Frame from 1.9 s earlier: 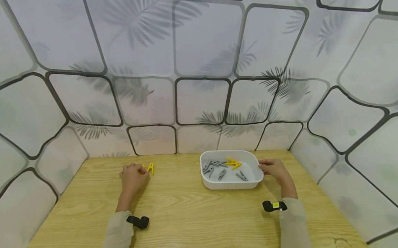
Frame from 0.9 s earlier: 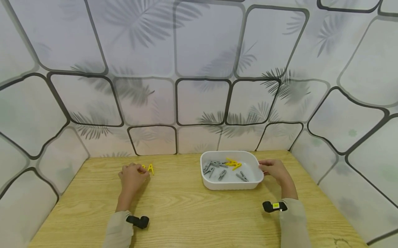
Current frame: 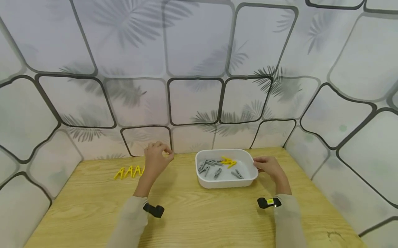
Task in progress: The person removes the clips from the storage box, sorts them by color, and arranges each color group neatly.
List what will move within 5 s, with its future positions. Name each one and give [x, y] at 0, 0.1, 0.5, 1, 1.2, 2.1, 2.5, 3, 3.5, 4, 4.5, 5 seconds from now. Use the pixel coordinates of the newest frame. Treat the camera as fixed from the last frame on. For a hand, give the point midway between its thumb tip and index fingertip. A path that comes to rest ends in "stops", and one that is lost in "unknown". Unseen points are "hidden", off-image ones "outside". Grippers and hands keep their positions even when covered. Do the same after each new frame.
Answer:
yellow clothespin: [231, 164] [231, 164] [231, 164] [231, 164] [231, 164] [231, 163] [231, 163] [231, 163] [230, 164] [226, 162] [220, 156] [202, 146]
left hand: [172, 154] [181, 151] [212, 149] [229, 157] [230, 160] [227, 164] [227, 165] [227, 166] [225, 166] [222, 163] [215, 158] [196, 150]

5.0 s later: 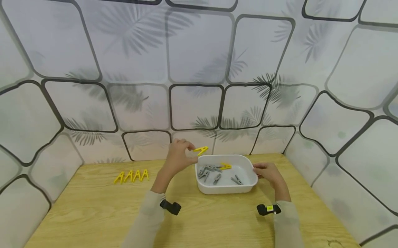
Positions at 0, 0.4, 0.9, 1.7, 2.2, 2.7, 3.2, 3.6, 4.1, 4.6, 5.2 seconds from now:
yellow clothespin: [201, 150] [176, 149] [162, 157] [156, 166] [153, 170] stops
left hand: [196, 154] [174, 156] [160, 163] [155, 171] [153, 174] [153, 177] [152, 177] [152, 177] [154, 176] [167, 166] [206, 150]

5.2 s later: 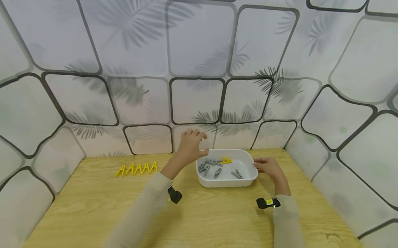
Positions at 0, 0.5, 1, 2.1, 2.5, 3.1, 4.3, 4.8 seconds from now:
yellow clothespin: [226, 161] [226, 161] [226, 161] [225, 163] [225, 163] [223, 165] [200, 150] [178, 147]
left hand: [207, 144] [224, 154] [224, 159] [222, 161] [220, 162] [218, 162] [192, 152] [172, 152]

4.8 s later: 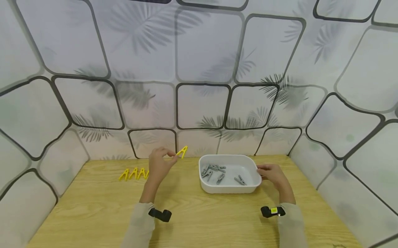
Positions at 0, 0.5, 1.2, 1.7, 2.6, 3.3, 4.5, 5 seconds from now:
yellow clothespin: [182, 152] [171, 158] [166, 166] [165, 168] stops
left hand: [177, 157] [167, 163] [163, 170] [162, 173] [161, 175] [162, 175] [170, 167] [199, 159]

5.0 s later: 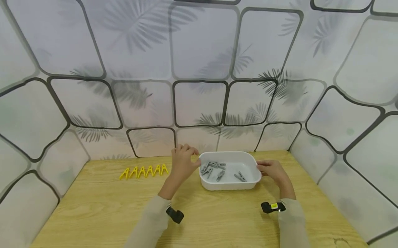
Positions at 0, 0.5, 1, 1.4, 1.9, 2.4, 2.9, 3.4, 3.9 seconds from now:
gray clothespin: [220, 176] [220, 176] [220, 176] [221, 173] [220, 173] [219, 171] [206, 158] [167, 153] [140, 162]
left hand: [198, 157] [220, 169] [219, 174] [218, 174] [216, 172] [216, 169] [201, 159] [162, 156] [135, 167]

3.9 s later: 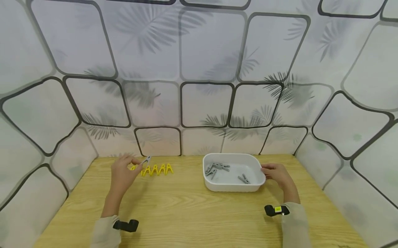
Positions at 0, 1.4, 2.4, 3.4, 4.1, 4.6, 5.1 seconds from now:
gray clothespin: [146, 161] [128, 183] [127, 184] hidden [127, 184] stops
left hand: [141, 165] [123, 186] [121, 190] [153, 162] [207, 162] [213, 169] [214, 172]

